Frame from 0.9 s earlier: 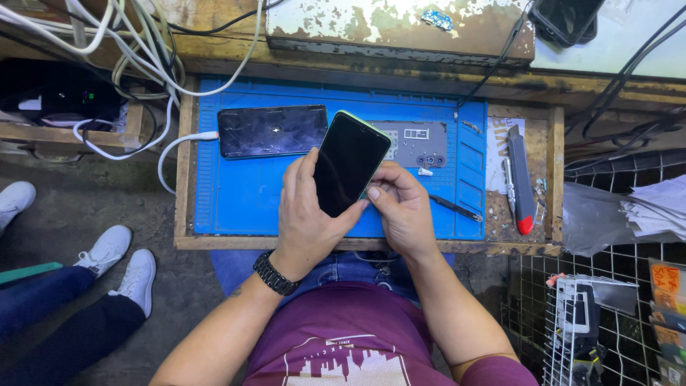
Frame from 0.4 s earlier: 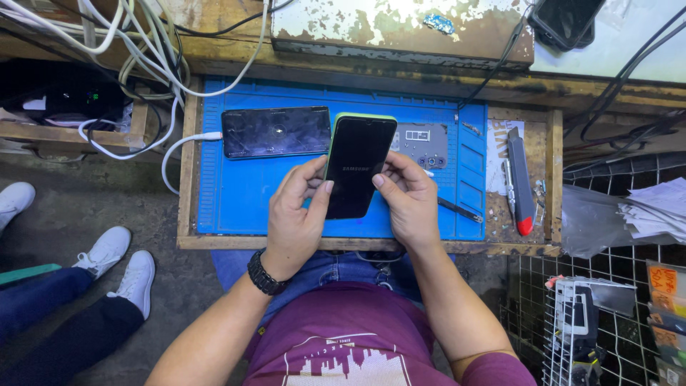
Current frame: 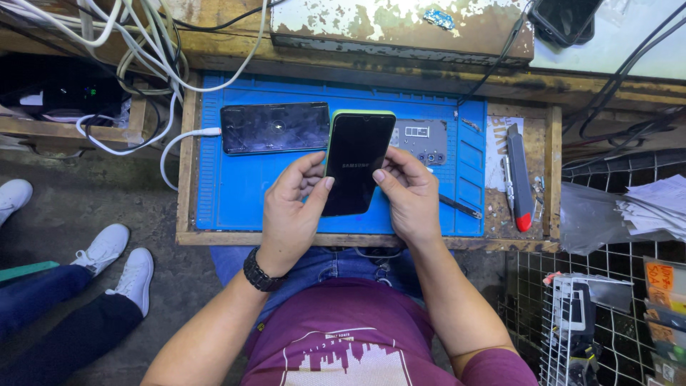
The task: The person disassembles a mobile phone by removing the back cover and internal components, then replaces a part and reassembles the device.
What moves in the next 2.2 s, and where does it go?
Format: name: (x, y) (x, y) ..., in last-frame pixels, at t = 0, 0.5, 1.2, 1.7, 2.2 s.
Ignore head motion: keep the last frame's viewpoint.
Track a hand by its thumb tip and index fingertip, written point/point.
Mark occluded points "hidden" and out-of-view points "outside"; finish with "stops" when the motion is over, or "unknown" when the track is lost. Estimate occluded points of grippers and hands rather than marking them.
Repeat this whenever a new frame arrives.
green-edged smartphone with open back: (356, 162) (350, 170) (338, 196) (341, 189) (339, 187)
black tweezers: (452, 204) (453, 201) (454, 198) (436, 203) (439, 203)
left hand: (330, 179)/(324, 152) (319, 185)/(319, 170) (339, 226)/(340, 202) (339, 223)/(329, 159) (332, 215)/(349, 176)
right hand: (376, 174)/(381, 148) (415, 177)/(419, 156) (455, 203)/(457, 190) (441, 210)/(445, 194) (498, 194)/(510, 176)

